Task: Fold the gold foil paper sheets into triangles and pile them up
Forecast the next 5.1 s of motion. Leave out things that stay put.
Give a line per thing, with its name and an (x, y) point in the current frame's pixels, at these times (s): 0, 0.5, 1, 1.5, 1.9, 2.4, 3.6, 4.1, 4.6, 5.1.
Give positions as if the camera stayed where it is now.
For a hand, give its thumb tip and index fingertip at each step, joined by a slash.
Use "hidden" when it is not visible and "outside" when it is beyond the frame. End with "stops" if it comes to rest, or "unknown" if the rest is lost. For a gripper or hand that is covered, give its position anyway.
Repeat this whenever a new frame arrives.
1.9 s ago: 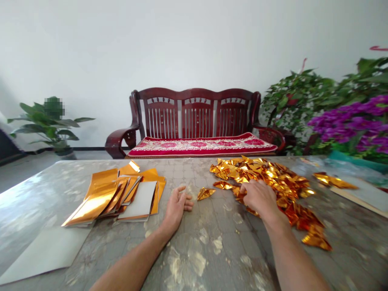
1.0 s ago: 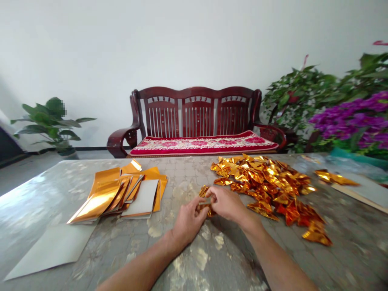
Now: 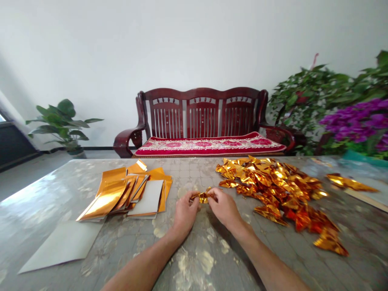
right hand: (211, 197)/(207, 197) (208, 194)/(208, 195) (208, 195)/(206, 196) (206, 195)/(205, 197) (207, 195)/(205, 197) (206, 197)/(207, 198) (204, 198)/(205, 202) (201, 200)/(203, 204) (208, 195)/(208, 197) (213, 193)/(208, 191)

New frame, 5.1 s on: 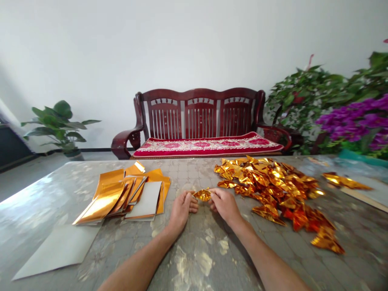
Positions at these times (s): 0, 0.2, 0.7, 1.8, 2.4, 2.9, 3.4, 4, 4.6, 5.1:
folded gold foil triangle: (202, 195) (206, 193) (258, 176) hidden hidden hidden hidden hidden hidden hidden
folded gold foil triangle: hidden hidden hidden (216, 182) (201, 195) (200, 193) (248, 178) hidden hidden hidden
folded gold foil triangle: (226, 184) (226, 184) (226, 184) (226, 184) (226, 184) (226, 184) (226, 184) (227, 189) (230, 181) (200, 187)
left hand: (195, 191)/(196, 193) (195, 193)/(193, 192) (195, 200)/(195, 195) (195, 202)/(197, 196) (198, 200)/(198, 196) (197, 198)/(195, 190) (195, 206)/(201, 198) (206, 215)/(211, 203) (196, 202)/(201, 195) (198, 200)/(203, 193)
right hand: (211, 194)/(206, 192) (215, 192)/(209, 188) (261, 177)/(260, 174) (227, 185)/(220, 185) (216, 197)/(205, 195) (215, 193)/(208, 195) (248, 182)/(242, 175) (235, 190)/(231, 187) (231, 185)/(232, 177) (206, 194)/(207, 190)

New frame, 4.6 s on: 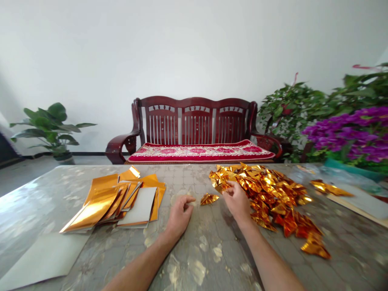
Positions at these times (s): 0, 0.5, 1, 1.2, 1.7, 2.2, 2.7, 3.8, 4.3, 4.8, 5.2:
folded gold foil triangle: (223, 187) (195, 192) (195, 194) (193, 194) (193, 196) (192, 203) (194, 202) (194, 214) (201, 200) (199, 200) (195, 199)
left hand: (190, 208)/(196, 201) (193, 205)/(198, 198) (193, 205)/(197, 200) (194, 205)/(196, 201) (191, 202)/(192, 203) (191, 203)/(191, 206) (192, 204)/(193, 206) (193, 200)/(193, 205) (192, 205)/(195, 201) (193, 205)/(193, 206) (190, 203)/(188, 206)
right hand: (225, 191)/(226, 183) (200, 200)/(201, 196) (198, 199)/(199, 197) (197, 199)/(198, 200) (195, 198)/(197, 207) (196, 200)/(196, 200) (196, 202)/(193, 203) (198, 203)/(196, 208) (204, 195)/(203, 198) (204, 195)/(202, 198) (202, 197)/(202, 199)

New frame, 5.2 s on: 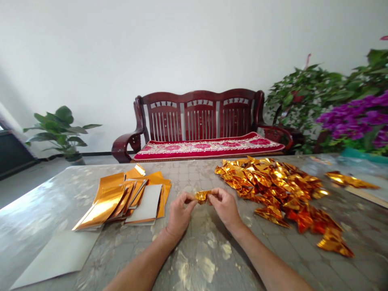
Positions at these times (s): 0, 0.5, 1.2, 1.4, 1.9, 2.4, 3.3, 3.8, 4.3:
folded gold foil triangle: (201, 196) (202, 195) (258, 185) hidden hidden hidden hidden hidden hidden
gold foil sheet with white back: hidden hidden hidden hidden hidden hidden (108, 198) (167, 203) (190, 203)
left hand: (196, 200)/(195, 203) (196, 199)/(194, 196) (209, 214)/(211, 205) (212, 214)/(215, 203) (215, 201)/(221, 200) (168, 202)/(177, 198) (112, 202)/(111, 203) (160, 206)/(166, 207) (175, 214)/(189, 205)
right hand: (209, 194)/(209, 195) (210, 195)/(210, 197) (259, 186)/(257, 183) (263, 186)/(259, 178) (218, 203)/(212, 207) (212, 210)/(203, 214) (211, 209)/(203, 211) (205, 209)/(197, 191) (202, 207)/(200, 210)

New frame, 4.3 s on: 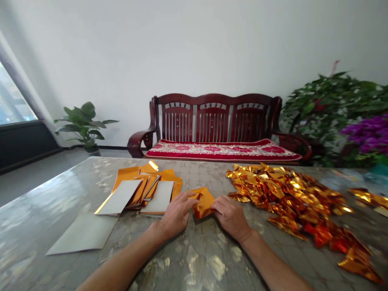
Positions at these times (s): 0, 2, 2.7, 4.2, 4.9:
gold foil sheet with white back: (202, 202) (213, 205) (204, 204) (204, 199) (203, 200)
left hand: (187, 210)/(201, 204) (199, 220)/(206, 228) (189, 207)/(191, 201) (195, 207)/(193, 213) (193, 207)/(189, 213)
right hand: (213, 207)/(211, 210) (219, 196)/(219, 187) (221, 204)/(214, 204) (216, 207)/(217, 213) (216, 206)/(219, 212)

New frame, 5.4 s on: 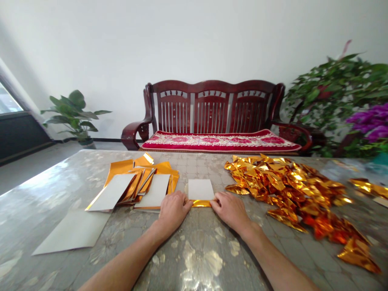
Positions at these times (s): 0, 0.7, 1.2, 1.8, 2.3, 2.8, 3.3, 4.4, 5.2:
gold foil sheet with white back: (201, 193) (201, 193) (201, 193) (201, 193) (200, 193) (193, 198) (193, 208) (203, 195) (200, 193)
left hand: (190, 200)/(185, 207) (190, 201)/(186, 206) (195, 206)/(202, 204) (192, 215)/(196, 211) (191, 218)/(193, 217) (199, 222)/(203, 222) (197, 209)/(204, 206) (191, 199)/(194, 202) (192, 200)/(190, 206)
right hand: (215, 200)/(217, 206) (214, 200)/(218, 206) (213, 200)/(213, 198) (210, 207)/(206, 209) (221, 202)/(214, 201) (209, 199)/(212, 199) (207, 205)/(207, 202) (219, 198)/(210, 196) (208, 201)/(209, 206)

